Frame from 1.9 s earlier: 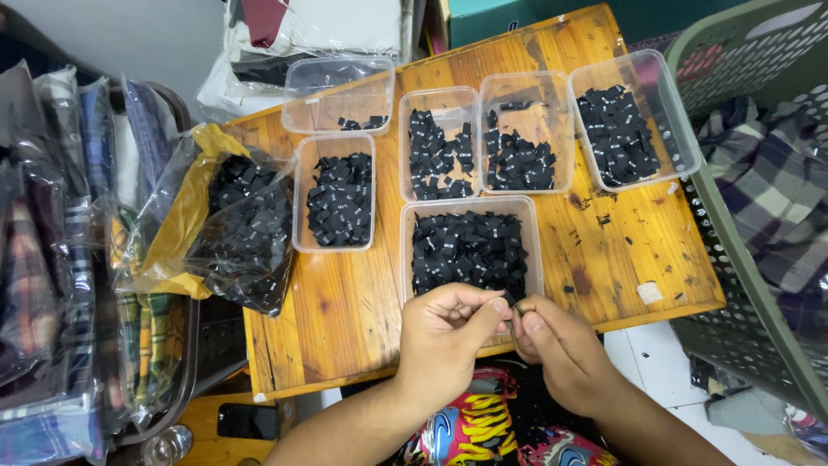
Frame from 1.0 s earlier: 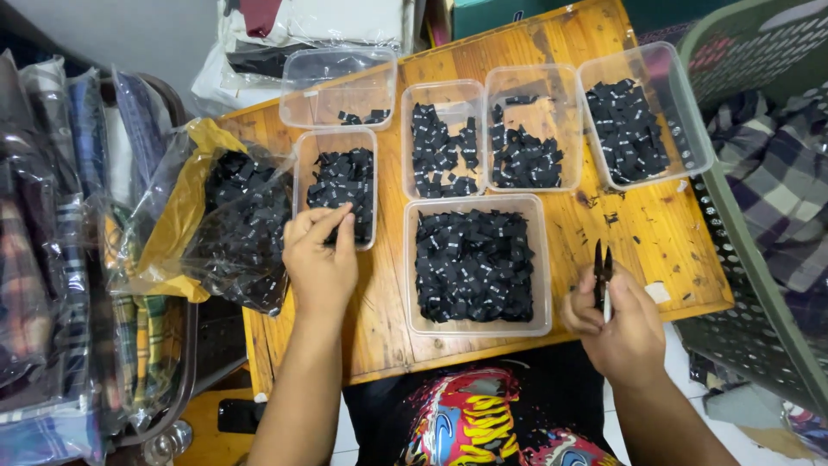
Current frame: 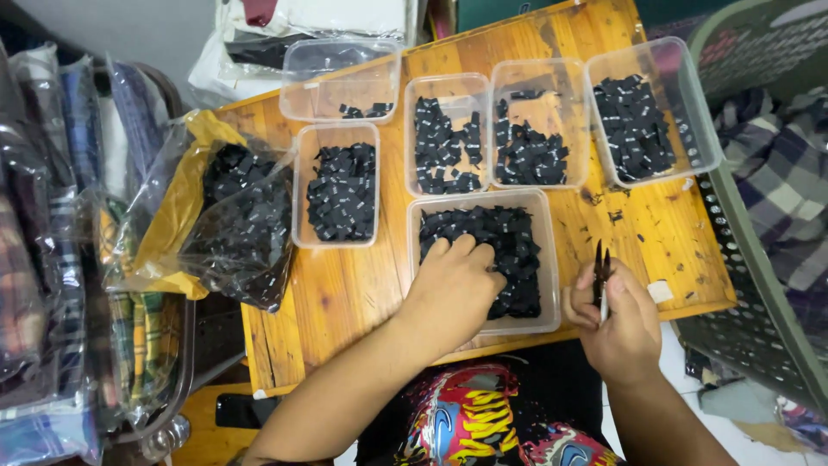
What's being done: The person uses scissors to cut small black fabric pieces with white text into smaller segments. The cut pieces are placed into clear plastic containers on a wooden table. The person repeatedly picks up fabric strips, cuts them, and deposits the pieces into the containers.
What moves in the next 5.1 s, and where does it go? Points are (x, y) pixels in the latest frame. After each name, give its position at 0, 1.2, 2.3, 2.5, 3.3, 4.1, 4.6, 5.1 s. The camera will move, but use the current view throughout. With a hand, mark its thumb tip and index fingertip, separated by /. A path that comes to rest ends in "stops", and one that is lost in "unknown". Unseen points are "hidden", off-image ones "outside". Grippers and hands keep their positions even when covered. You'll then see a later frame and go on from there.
small black thread snips with white grip: (602, 278) (584, 314) (560, 314) (576, 314) (577, 312) (533, 332) (529, 330) (526, 326)
black fabric label strip with white text: hidden (497, 289) (513, 309) (508, 322) (530, 318) (515, 316) stops
left hand: (478, 287)/(483, 297) (503, 296)/(492, 273) (513, 316)/(496, 288) (505, 334)/(503, 304) (529, 328)/(531, 307) (508, 315)/(509, 318) stops
right hand: (612, 278)/(579, 291) (597, 321)/(564, 327) (533, 325)/(528, 314) (541, 324)/(540, 314) (541, 317)/(537, 321) (549, 338)/(523, 360) (541, 337)/(523, 364) (538, 333)/(521, 360)

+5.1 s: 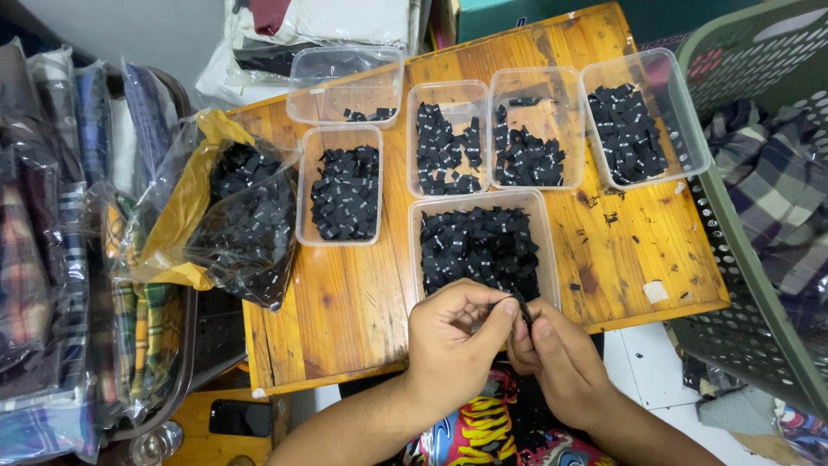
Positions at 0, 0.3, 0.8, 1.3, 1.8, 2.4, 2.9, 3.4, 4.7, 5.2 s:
small black thread snips with white grip: (525, 316) (526, 316) (526, 315) (535, 319) (576, 310) (573, 320) (565, 184) (520, 187) (487, 211) (484, 208)
black fabric label strip with white text: (515, 299) (516, 299) (517, 299) (523, 301) (536, 316) (525, 318) (493, 211) (480, 201) (458, 197) (456, 197)
left hand: (512, 303)/(513, 303) (511, 302)/(512, 304) (512, 302)/(513, 304) (520, 304)/(523, 309) (529, 320)/(538, 309) (517, 325)/(531, 311) (490, 220)/(481, 223) (478, 212)/(476, 203) (447, 199)/(447, 190) (448, 205)/(451, 197)
right hand: (537, 321)/(520, 350) (537, 321)/(518, 350) (537, 320)/(521, 350) (548, 323)/(528, 352) (552, 325)/(543, 318) (534, 322)/(538, 315) (526, 198)/(531, 194) (488, 203)/(478, 193) (488, 219)/(475, 212) (486, 218)/(473, 212)

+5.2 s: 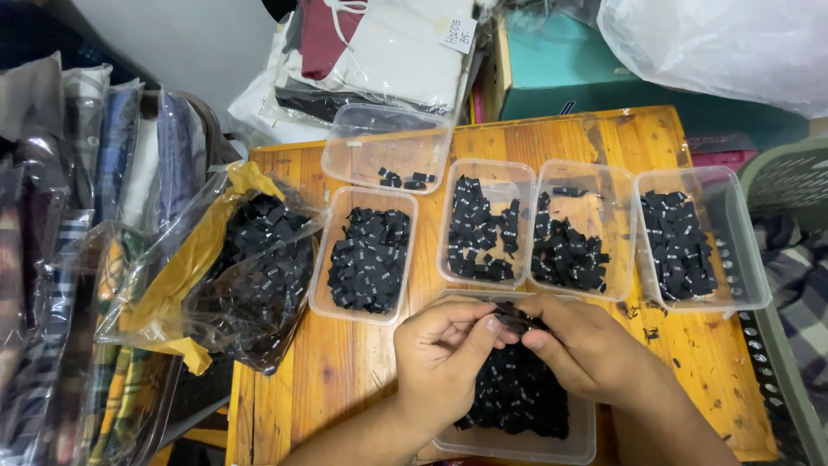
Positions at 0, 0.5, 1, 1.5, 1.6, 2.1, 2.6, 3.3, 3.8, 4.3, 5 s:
small black thread snips with white grip: (528, 322) (527, 322) (525, 325) (523, 324) (523, 324) (526, 323) (524, 322) (523, 323) (524, 319) (591, 261) (599, 265)
black fabric label strip with white text: (505, 315) (503, 313) (502, 316) (501, 315) (502, 315) (503, 312) (502, 313) (501, 314) (502, 314) (376, 265) hidden
left hand: (495, 323)/(498, 313) (496, 323)/(496, 315) (494, 321)/(494, 316) (492, 321)/(493, 316) (494, 321)/(493, 319) (491, 320)/(494, 315) (492, 320)/(496, 315) (492, 321)/(492, 313) (491, 320)/(494, 315) (371, 271)/(375, 261) (461, 378)/(472, 388)
right hand: (531, 337)/(513, 320) (529, 338)/(513, 324) (527, 339)/(510, 325) (527, 339)/(509, 325) (527, 337)/(509, 325) (530, 336)/(513, 322) (526, 337)/(510, 318) (526, 335)/(506, 318) (528, 332)/(511, 318) (590, 267)/(578, 273) (601, 278)/(574, 262)

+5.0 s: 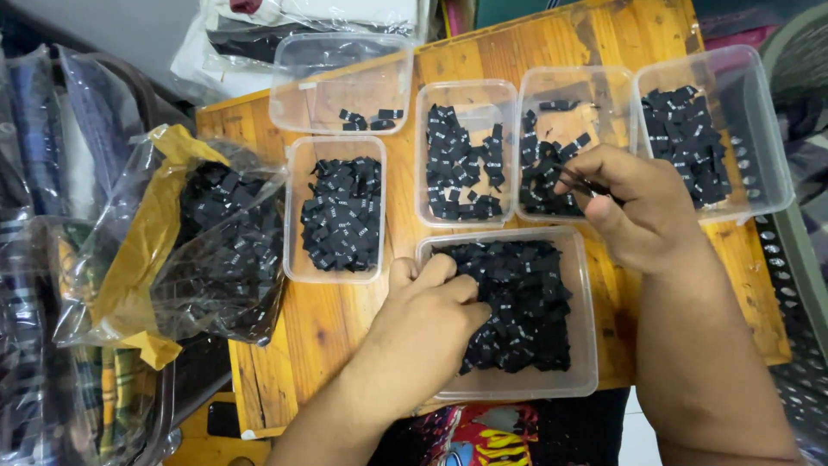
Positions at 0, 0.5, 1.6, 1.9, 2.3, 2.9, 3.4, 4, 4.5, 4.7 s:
small black thread snips with white grip: (591, 188) (580, 196) (553, 264) (534, 274) (558, 271) (577, 258) (551, 274) (542, 269) (542, 254) (529, 263)
black fabric label strip with white text: hidden hidden (505, 269) (503, 278) (508, 290) (510, 273) (502, 282) (501, 287) (493, 269) (476, 268)
left hand: (451, 329)/(463, 338) (463, 343)/(472, 356) (494, 279)/(502, 276) (497, 282)/(506, 275) (487, 293)/(494, 289) (496, 282)/(490, 265) (501, 287)/(493, 293) (506, 300)/(496, 299) (487, 276)/(484, 273) (468, 271)/(464, 278)
right hand: (592, 204)/(563, 188) (578, 216)/(552, 199) (526, 283)/(514, 262) (503, 294)/(513, 282) (518, 297)/(523, 282) (524, 280)/(531, 262) (518, 291)/(512, 273) (511, 287)/(501, 267) (505, 266)/(510, 269) (514, 275)/(503, 268)

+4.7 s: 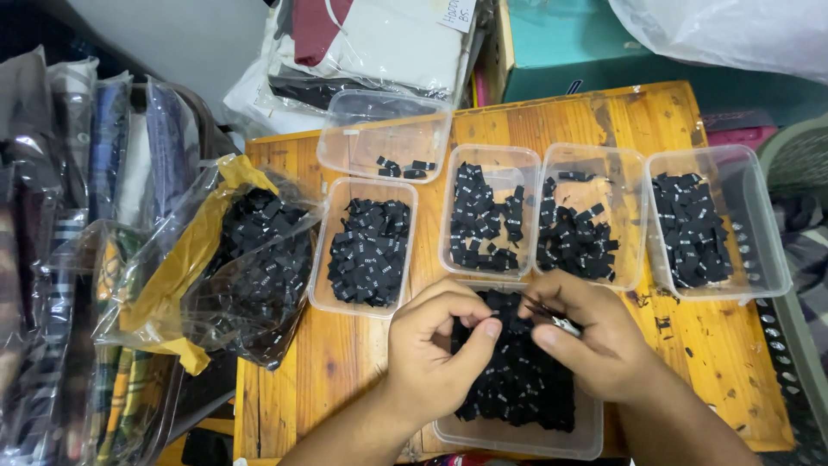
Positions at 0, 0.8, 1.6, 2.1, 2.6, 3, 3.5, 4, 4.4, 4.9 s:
small black thread snips with white grip: (551, 316) (535, 329) (535, 329) (535, 325) (532, 329) (534, 330) (533, 331) (531, 330) (549, 325) (567, 317)
left hand: (497, 316)/(493, 322) (496, 328)/(494, 324) (495, 326)/(492, 326) (497, 326)/(495, 326) (501, 330)/(495, 326) (501, 328)/(498, 328) (501, 330)/(498, 330) (504, 329)/(498, 331) (505, 326)/(503, 322) (518, 331)/(513, 320)
right hand: (538, 325)/(525, 317) (535, 340)/(519, 323) (532, 336)/(518, 327) (534, 335)/(517, 323) (532, 338)/(513, 325) (533, 338)/(518, 329) (533, 340)/(513, 327) (527, 340)/(514, 328) (541, 338)/(527, 326) (527, 327)/(529, 322)

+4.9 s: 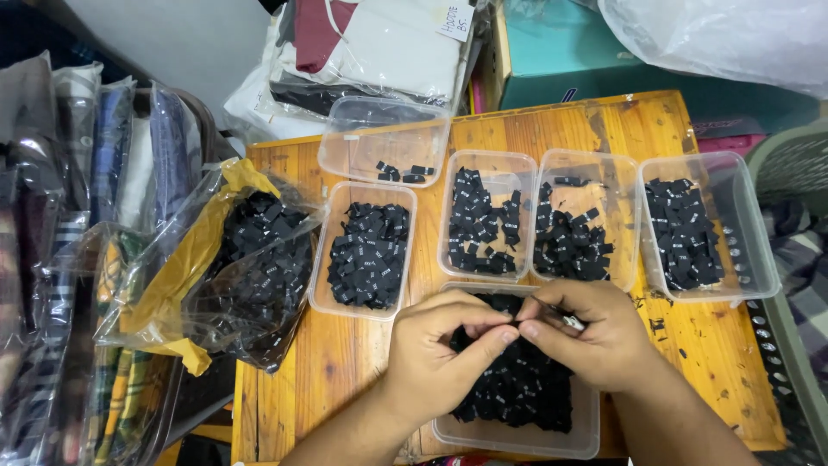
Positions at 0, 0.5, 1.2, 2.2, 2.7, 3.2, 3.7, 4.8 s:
small black thread snips with white grip: (561, 317) (603, 267) (591, 281) (565, 303) (564, 308) (586, 324) (564, 340) (549, 325)
black fabric label strip with white text: (515, 321) (493, 293) hidden hidden hidden hidden hidden hidden
folded black fabric label strip: hidden hidden hidden (511, 323) (510, 326) (496, 319) (502, 308) (509, 298)
left hand: (514, 330)/(509, 320) (496, 321)/(505, 310) (492, 322)/(494, 313) (508, 339)/(508, 309) (509, 342)/(519, 313) (484, 332)/(507, 301) (491, 330)/(505, 291) (499, 341)/(500, 284)
right hand: (523, 327)/(524, 323) (565, 277)/(564, 280) (552, 286)/(550, 262) (526, 316)/(530, 315) (525, 321)/(531, 320) (551, 336)/(554, 334) (538, 357)/(535, 346) (519, 342)/(522, 331)

